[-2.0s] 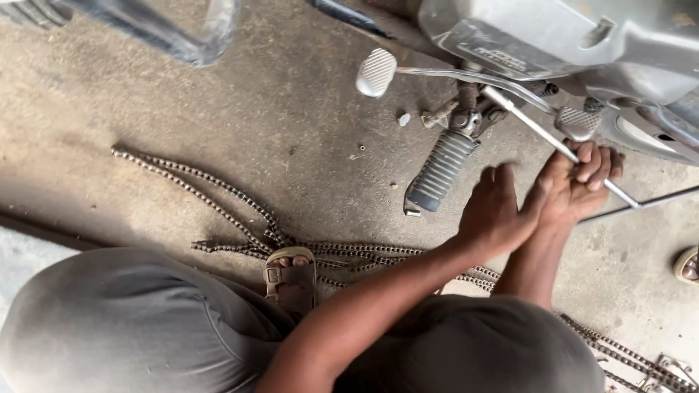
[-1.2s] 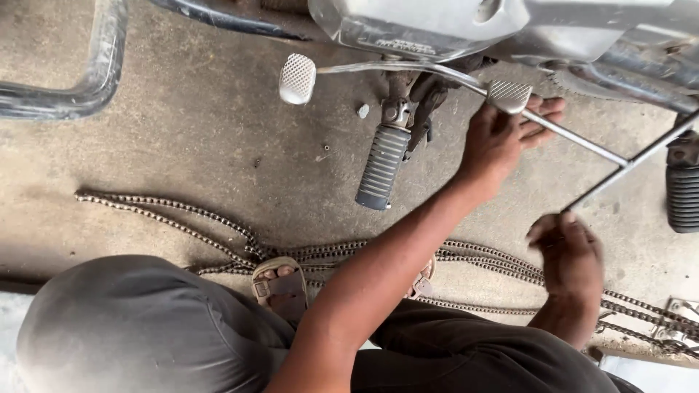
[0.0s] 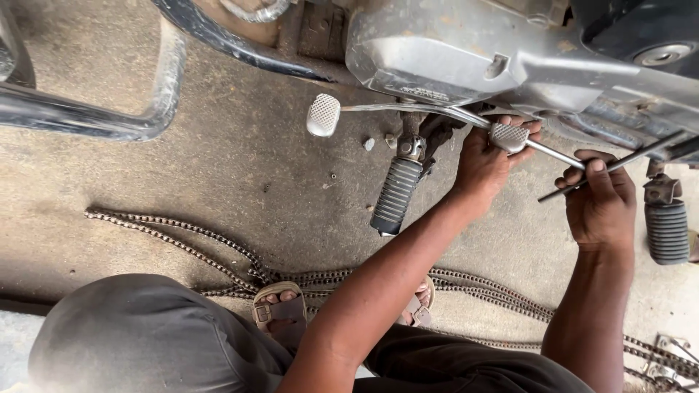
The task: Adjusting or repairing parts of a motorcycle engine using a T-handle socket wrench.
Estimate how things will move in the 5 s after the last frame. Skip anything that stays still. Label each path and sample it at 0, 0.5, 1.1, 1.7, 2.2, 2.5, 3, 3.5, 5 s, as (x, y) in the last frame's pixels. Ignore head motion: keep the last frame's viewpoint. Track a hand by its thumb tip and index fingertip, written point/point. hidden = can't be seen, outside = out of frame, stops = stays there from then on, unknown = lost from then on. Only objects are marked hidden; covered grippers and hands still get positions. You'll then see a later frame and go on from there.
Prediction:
metal T-handle socket wrench: (535, 145) (531, 141) (538, 145) (525, 148) (525, 147) (523, 152) (512, 164) (505, 167) (518, 162)
left hand: (512, 124)/(526, 121) (522, 145)/(528, 120) (530, 142)/(535, 122) (516, 146)/(509, 142) (504, 142)/(509, 128) (504, 145)/(512, 130) (495, 150)/(492, 128) (495, 147)/(499, 129) (500, 144)/(506, 128)
right hand: (598, 159)/(583, 157) (590, 156)/(596, 145) (565, 161)/(570, 155) (605, 169)/(578, 178) (577, 175)/(556, 177) (566, 189)/(556, 185) (536, 195)/(534, 195) (528, 197)/(524, 191) (543, 186)/(549, 165)

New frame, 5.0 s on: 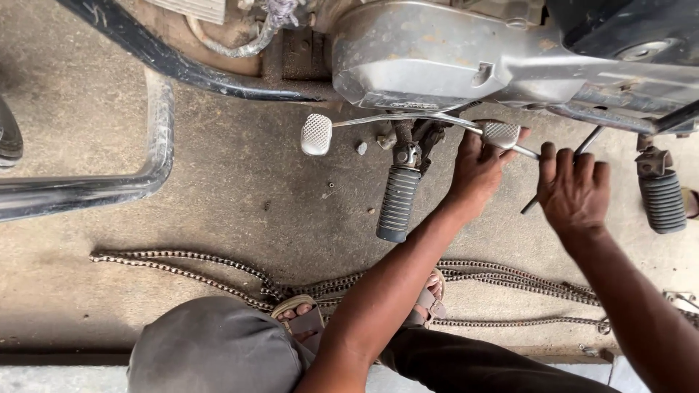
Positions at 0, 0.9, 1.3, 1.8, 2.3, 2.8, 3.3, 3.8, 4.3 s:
metal T-handle socket wrench: (522, 151) (525, 150) (527, 152) (541, 143) (523, 152) (521, 155) (537, 151) (547, 132) (556, 135)
left hand: (504, 136)/(507, 119) (502, 128)/(508, 113) (509, 130)/(519, 136) (515, 143)/(521, 122) (502, 139)/(500, 125) (507, 132)/(517, 125) (521, 133)/(529, 137) (528, 132)/(528, 117) (540, 133)/(527, 114)
right hand: (549, 170)/(552, 147) (550, 184)/(537, 175) (535, 179)/(521, 180) (562, 157)/(559, 157) (562, 170)/(570, 143) (560, 182)/(577, 175) (564, 178)/(546, 180) (586, 145)/(571, 147) (603, 154)/(586, 138)

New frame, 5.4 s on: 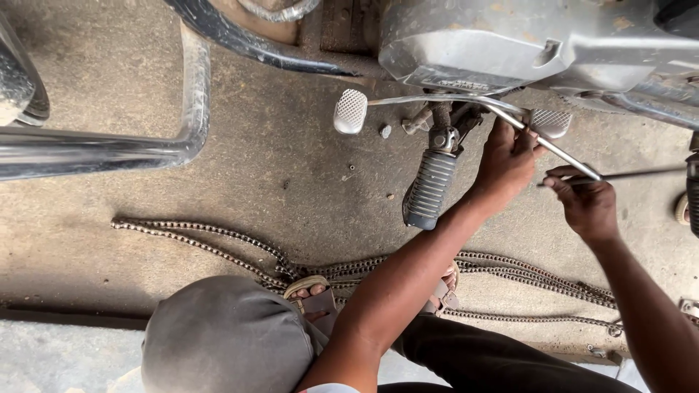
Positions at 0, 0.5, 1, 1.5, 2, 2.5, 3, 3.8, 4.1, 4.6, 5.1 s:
metal T-handle socket wrench: (552, 147) (563, 138) (551, 144) (540, 150) (549, 140) (565, 141) (555, 140) (552, 143) (556, 135) (559, 131) (564, 138)
left hand: (533, 130)/(530, 116) (545, 136)/(538, 119) (527, 131)/(529, 112) (520, 130)/(517, 113) (521, 125)/(516, 98) (533, 131)/(538, 112) (544, 135)/(534, 114) (529, 127)/(523, 101) (528, 127)/(526, 107) (532, 122)/(527, 101) (534, 111)/(533, 103)
right hand: (546, 183)/(546, 178) (612, 151)/(608, 135) (585, 170)/(600, 175) (567, 178)/(578, 190) (592, 176)/(577, 170) (627, 169)/(611, 134) (577, 168)/(580, 153) (572, 174)/(556, 170) (575, 153)/(574, 156) (623, 138)/(637, 137) (613, 178)/(602, 155)

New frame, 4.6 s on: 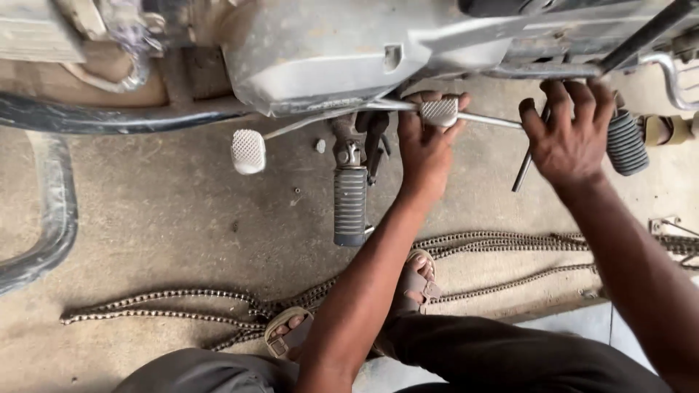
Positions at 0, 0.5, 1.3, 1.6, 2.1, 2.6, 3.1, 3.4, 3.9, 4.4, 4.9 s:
metal T-handle socket wrench: (481, 119) (490, 124) (493, 125) (488, 125) (485, 130) (513, 121) (515, 119) (491, 129) (505, 121) (499, 130) (503, 130)
left hand: (453, 116)/(443, 97) (451, 105)/(450, 97) (456, 117)/(455, 101) (453, 110)/(453, 98) (450, 114)/(446, 92) (461, 107)/(466, 94) (472, 112)/(469, 90) (459, 111)/(461, 99) (470, 112)/(468, 93) (461, 109)/(468, 101) (464, 111)/(470, 96)
right hand: (542, 114)/(555, 110) (547, 152)/(532, 131) (594, 135)/(590, 126) (555, 139)/(567, 95) (527, 159)/(519, 158) (576, 127)/(611, 88) (578, 134)/(565, 120) (535, 149)/(543, 149) (558, 135)/(566, 125) (548, 163)/(541, 157) (536, 154)/(535, 156)

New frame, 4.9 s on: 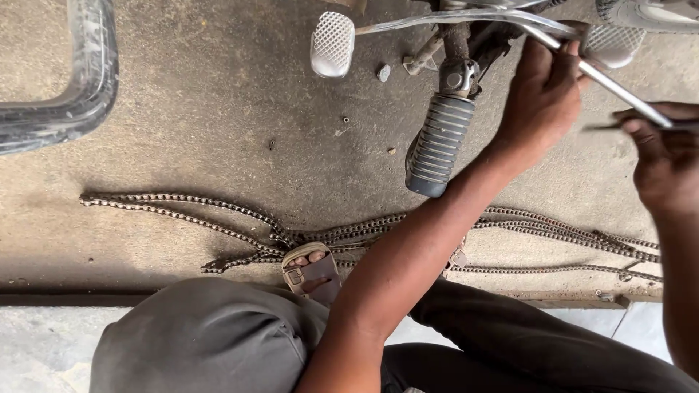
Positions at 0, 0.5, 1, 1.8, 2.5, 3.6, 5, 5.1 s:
metal T-handle socket wrench: (607, 83) (612, 85) (640, 70) (645, 66) (601, 101) (602, 88) (615, 84) (608, 85)
left hand: (574, 47)/(585, 31) (575, 47)/(584, 40) (594, 45)/(606, 21) (613, 54)/(588, 26) (576, 56)/(581, 51) (575, 68)/(582, 59) (584, 64)/(590, 47) (578, 63)/(588, 47)
right hand: (633, 121)/(630, 124) (678, 110)/outside outside/(687, 128) outside (663, 151)/(630, 137) (667, 129)/(675, 112) (652, 103)/(659, 88) (645, 102)/(666, 81)

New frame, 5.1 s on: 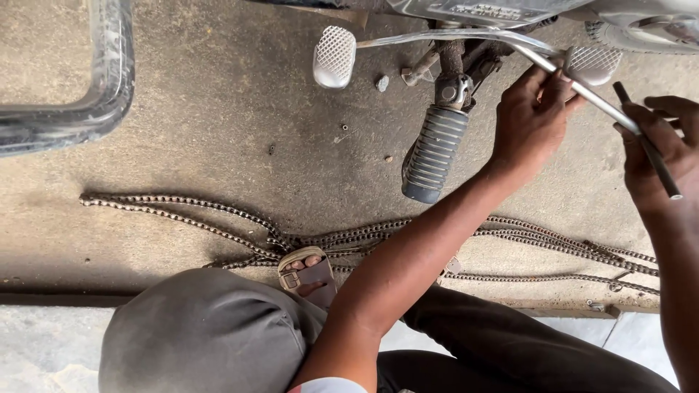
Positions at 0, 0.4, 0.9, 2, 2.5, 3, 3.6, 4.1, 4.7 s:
metal T-handle socket wrench: (593, 98) (603, 96) (572, 103) (578, 100) (559, 108) (570, 104) (579, 99) (573, 104) (571, 103)
left hand: (565, 77)/(574, 62) (569, 75)/(577, 64) (541, 77)/(562, 60) (540, 71)/(560, 60) (530, 71)/(547, 59) (535, 65)/(555, 69) (537, 66)/(555, 56) (537, 65)/(555, 65) (541, 57)/(566, 56)
right hand: (627, 115)/(647, 96) (647, 126)/(610, 125) (626, 117)/(629, 102) (625, 124)/(655, 104) (607, 143)/(600, 140) (617, 131)/(599, 126) (607, 126)/(612, 114) (618, 141)/(580, 145) (610, 143)/(617, 131)

